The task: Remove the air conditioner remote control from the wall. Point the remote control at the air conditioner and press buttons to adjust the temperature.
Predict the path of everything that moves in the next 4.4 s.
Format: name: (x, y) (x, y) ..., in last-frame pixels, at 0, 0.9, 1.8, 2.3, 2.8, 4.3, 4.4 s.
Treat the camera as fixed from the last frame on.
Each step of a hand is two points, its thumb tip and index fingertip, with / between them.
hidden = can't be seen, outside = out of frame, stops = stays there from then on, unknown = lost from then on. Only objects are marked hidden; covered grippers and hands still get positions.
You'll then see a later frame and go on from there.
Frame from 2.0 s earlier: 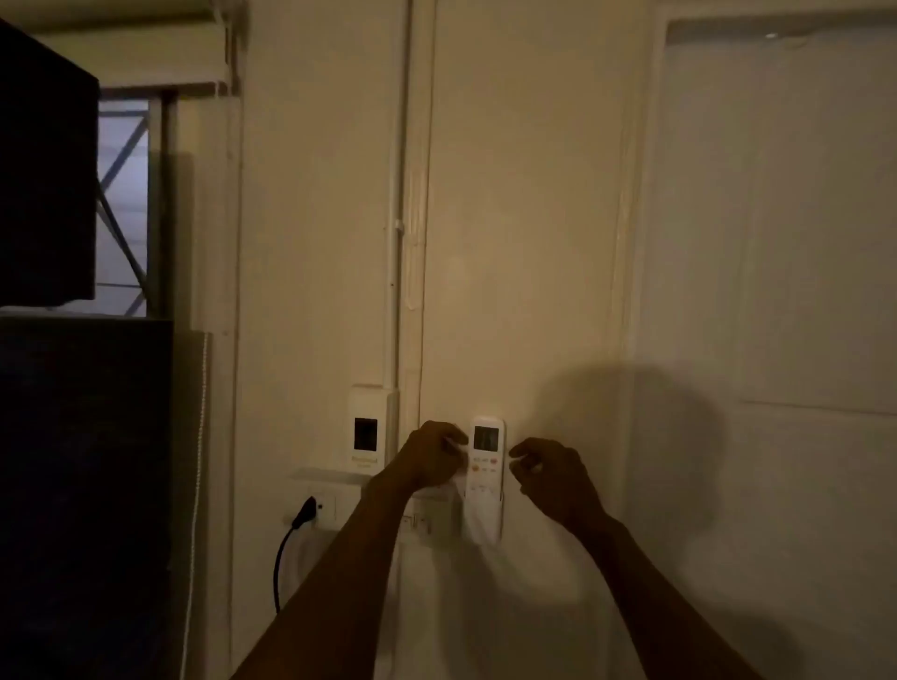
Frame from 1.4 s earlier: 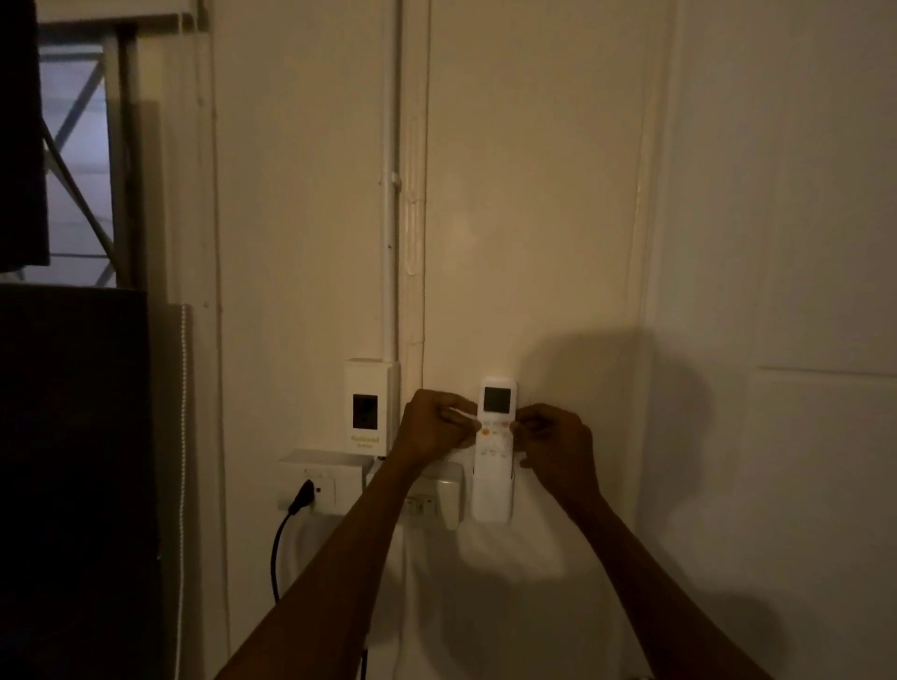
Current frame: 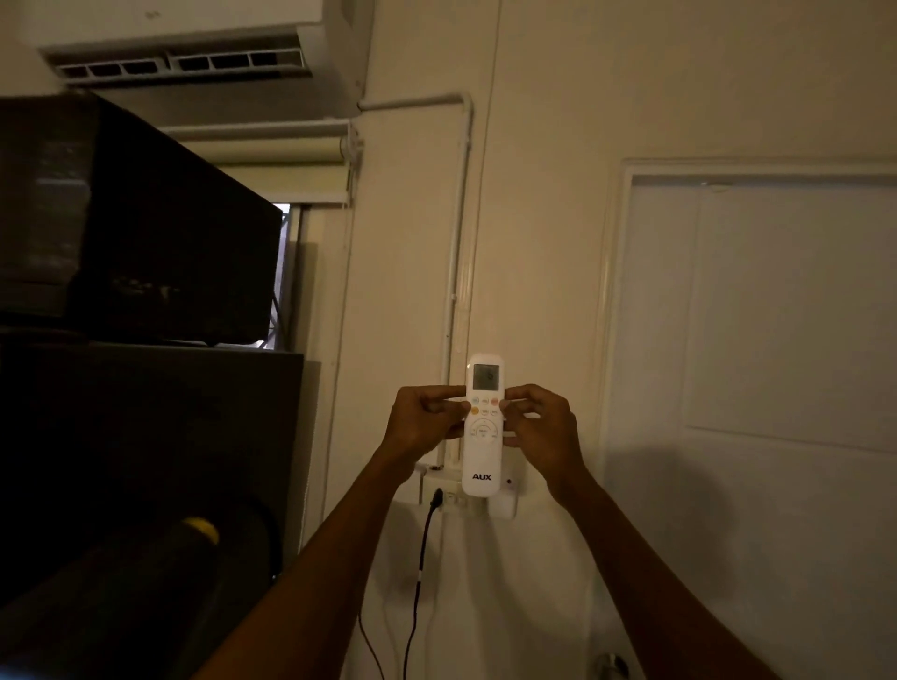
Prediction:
white air conditioner remote control: (484, 425) (262, 429) hidden hidden hidden hidden hidden
left hand: (468, 407)/(468, 391) (218, 386)/(251, 352) unknown
right hand: (501, 403)/(505, 399) (314, 377)/(333, 369) unknown

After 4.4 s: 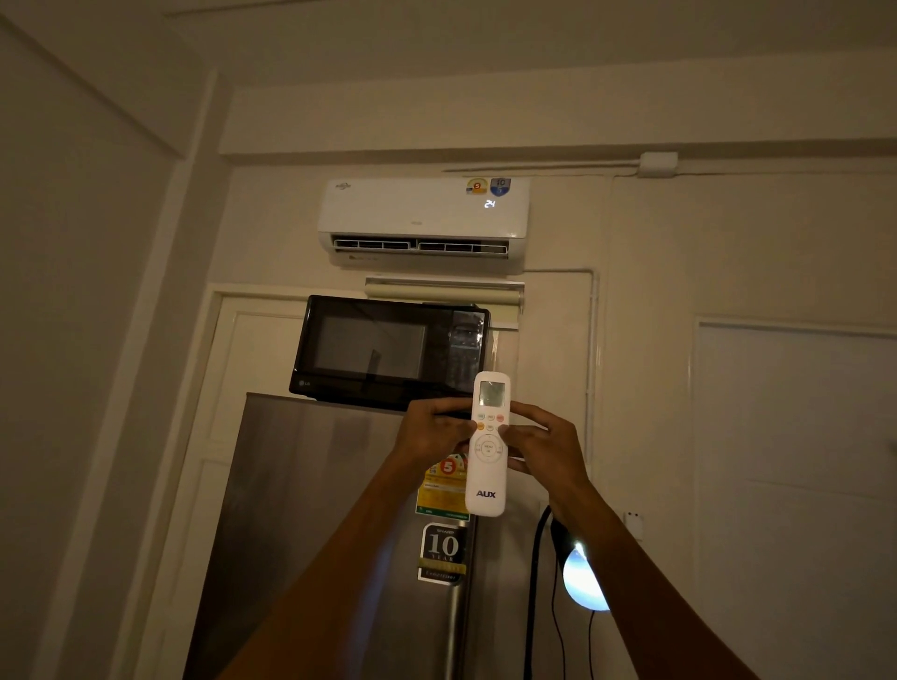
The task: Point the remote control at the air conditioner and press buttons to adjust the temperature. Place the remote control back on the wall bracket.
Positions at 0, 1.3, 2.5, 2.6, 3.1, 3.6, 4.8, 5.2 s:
white air conditioner remote control: (489, 443) (492, 494) (491, 516) (491, 515) (493, 521) (536, 517) (760, 516) (745, 501)
left hand: (476, 426)/(476, 403) (473, 475)/(474, 438) (467, 499)/(469, 457) (466, 498)/(470, 456) (469, 505)/(474, 464) (512, 503)/(518, 467) (743, 504)/(741, 476) (729, 492)/(723, 470)
right hand: (498, 429)/(507, 406) (511, 483)/(518, 443) (508, 502)/(519, 466) (507, 500)/(519, 464) (509, 511)/(522, 474) (549, 509)/(562, 473) (773, 512)/(767, 484) (756, 496)/(755, 473)

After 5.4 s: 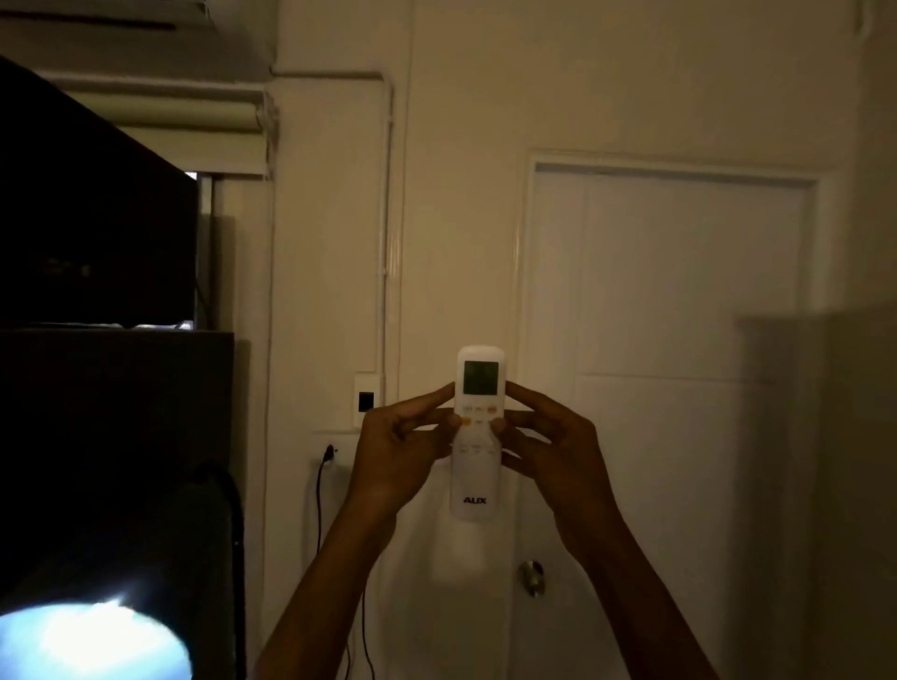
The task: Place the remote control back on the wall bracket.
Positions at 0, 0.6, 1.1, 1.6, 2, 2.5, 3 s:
white air conditioner remote control: (478, 432) (473, 390) (447, 383) (441, 395) (440, 402) (440, 409) (440, 416)
left hand: (455, 421)/(451, 381) (461, 383)/(455, 361) (437, 377)/(436, 358) (433, 391)/(430, 377) (432, 398)/(431, 383) (432, 409)/(430, 396) (429, 415)/(431, 401)
right hand: (497, 421)/(504, 380) (483, 386)/(488, 361) (454, 379)/(458, 359) (448, 392)/(451, 376) (447, 400)/(450, 384) (445, 408)/(451, 392) (451, 421)/(450, 402)

